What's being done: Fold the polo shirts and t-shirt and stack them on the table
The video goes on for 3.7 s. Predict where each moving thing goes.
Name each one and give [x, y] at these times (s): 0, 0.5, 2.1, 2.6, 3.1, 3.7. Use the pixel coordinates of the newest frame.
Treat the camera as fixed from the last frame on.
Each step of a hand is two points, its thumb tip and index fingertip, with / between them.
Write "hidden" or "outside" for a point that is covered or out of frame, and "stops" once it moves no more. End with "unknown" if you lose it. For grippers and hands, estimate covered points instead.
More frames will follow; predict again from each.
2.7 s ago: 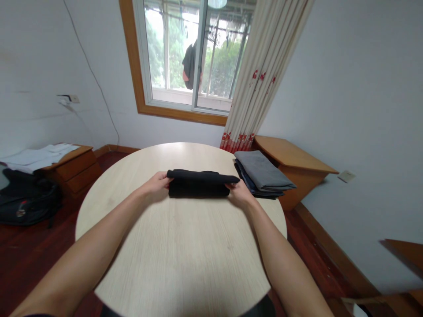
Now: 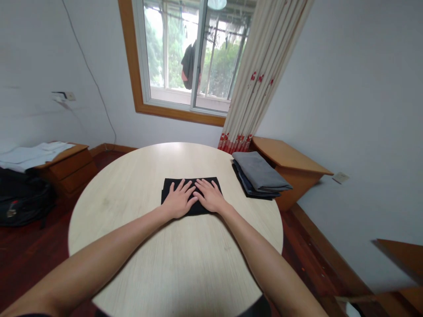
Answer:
black polo shirt: [192, 195] [192, 195] [195, 212] [231, 186] [253, 169] [263, 168]
left hand: [197, 197]/[197, 187] [183, 187]/[178, 178] [181, 182]/[179, 172] [180, 177]/[177, 178] [185, 187]/[182, 190] [186, 194]/[183, 183]
right hand: [195, 192]/[193, 183] [207, 189]/[209, 186] [202, 189]/[198, 179] unknown

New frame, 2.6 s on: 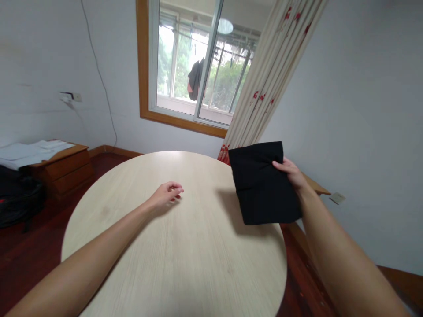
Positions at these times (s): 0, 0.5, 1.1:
black polo shirt: [235, 202] [256, 185] [266, 185]
left hand: [185, 189]/[181, 189] [188, 199]/[185, 202] [187, 206]/[185, 194]

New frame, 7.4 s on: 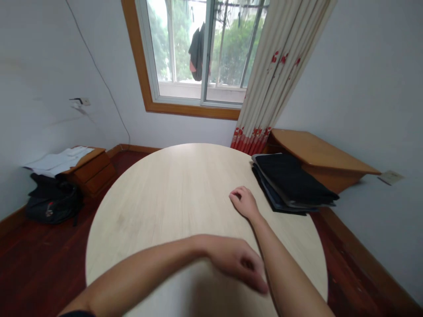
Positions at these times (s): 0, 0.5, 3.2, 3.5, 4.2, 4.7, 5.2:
black polo shirt: [291, 177] [291, 177] [291, 177] [291, 177] [292, 177] [215, 198] [224, 211]
left hand: [267, 297]/[249, 295] [227, 209]/[212, 216] [228, 219]/[214, 223] [226, 219]/[215, 224] [220, 221]/[211, 227] [202, 195]/[192, 185] [224, 233]/[222, 205]

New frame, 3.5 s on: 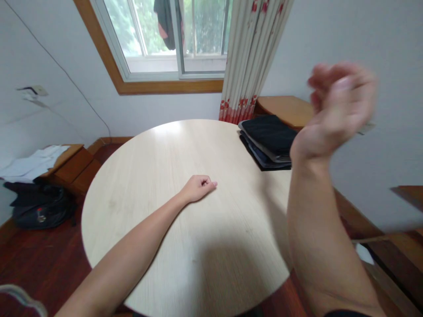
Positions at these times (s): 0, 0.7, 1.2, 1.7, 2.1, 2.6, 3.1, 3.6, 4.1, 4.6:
black polo shirt: [270, 134] [276, 134] [204, 166] [215, 178] [211, 175] [192, 167] [194, 174] [197, 173] [196, 174] [184, 173]
left hand: [217, 183]/[208, 191] [211, 186]/[204, 194] [190, 165]/[180, 160] [216, 195]/[211, 171] [215, 196]/[215, 177] [150, 153]/[160, 152] [192, 182]/[189, 165] [197, 191]/[197, 176] [195, 188]/[197, 177] [112, 160]/[107, 156]
right hand: [305, 114]/[290, 100] [282, 144]/[284, 133] [191, 191]/[190, 176] [222, 169]/[221, 161] [218, 172]/[216, 159] [226, 159]/[224, 154] [229, 167]/[224, 158] [223, 169]/[219, 161] [225, 172]/[219, 163] [246, 158]/[243, 150]

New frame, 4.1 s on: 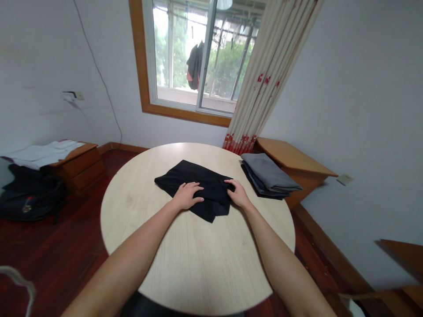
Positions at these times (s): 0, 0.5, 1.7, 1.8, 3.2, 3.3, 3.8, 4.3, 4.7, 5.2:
black polo shirt: [204, 188] [194, 184] [208, 191] [208, 192] [209, 191] [210, 191] [206, 189] [207, 190] [210, 198] [209, 184]
left hand: [202, 199]/[204, 190] [143, 161]/[139, 158] [204, 192]/[205, 187] [204, 194]/[205, 187] [209, 205]/[208, 201] [208, 197]/[207, 196] [214, 197]/[213, 205] [213, 213]/[216, 197] [208, 195]/[210, 195] [175, 164]/[176, 163]
right hand: [228, 190]/[224, 182] [247, 182]/[245, 175] [231, 186]/[230, 181] [231, 186]/[230, 181] [230, 187]/[229, 182] [230, 187]/[230, 182] [230, 187]/[229, 183] [231, 190]/[228, 183] [229, 190]/[228, 183] [245, 178]/[257, 170]

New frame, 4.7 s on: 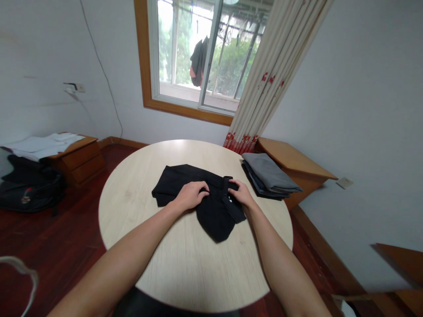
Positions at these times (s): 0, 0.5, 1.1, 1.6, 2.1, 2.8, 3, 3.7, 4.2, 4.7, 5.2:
black polo shirt: [209, 195] [208, 182] [210, 202] [208, 203] [199, 183] [205, 192] [205, 192] [208, 195] stops
left hand: [207, 192]/[209, 193] [175, 160]/[176, 159] [209, 189]/[210, 181] [205, 194]/[205, 194] [131, 150]/[123, 146] [195, 195]/[196, 193] [196, 182]/[195, 184] [184, 170]/[181, 162] [193, 184]/[193, 176] [190, 174]/[190, 174] [193, 175]/[192, 175]
right hand: [228, 189]/[227, 181] [245, 177]/[258, 169] [225, 182]/[239, 170] [220, 192]/[220, 174] [248, 179]/[254, 171] [229, 191]/[228, 176] [236, 191]/[229, 178] [230, 183]/[230, 178] [230, 183]/[230, 180] stops

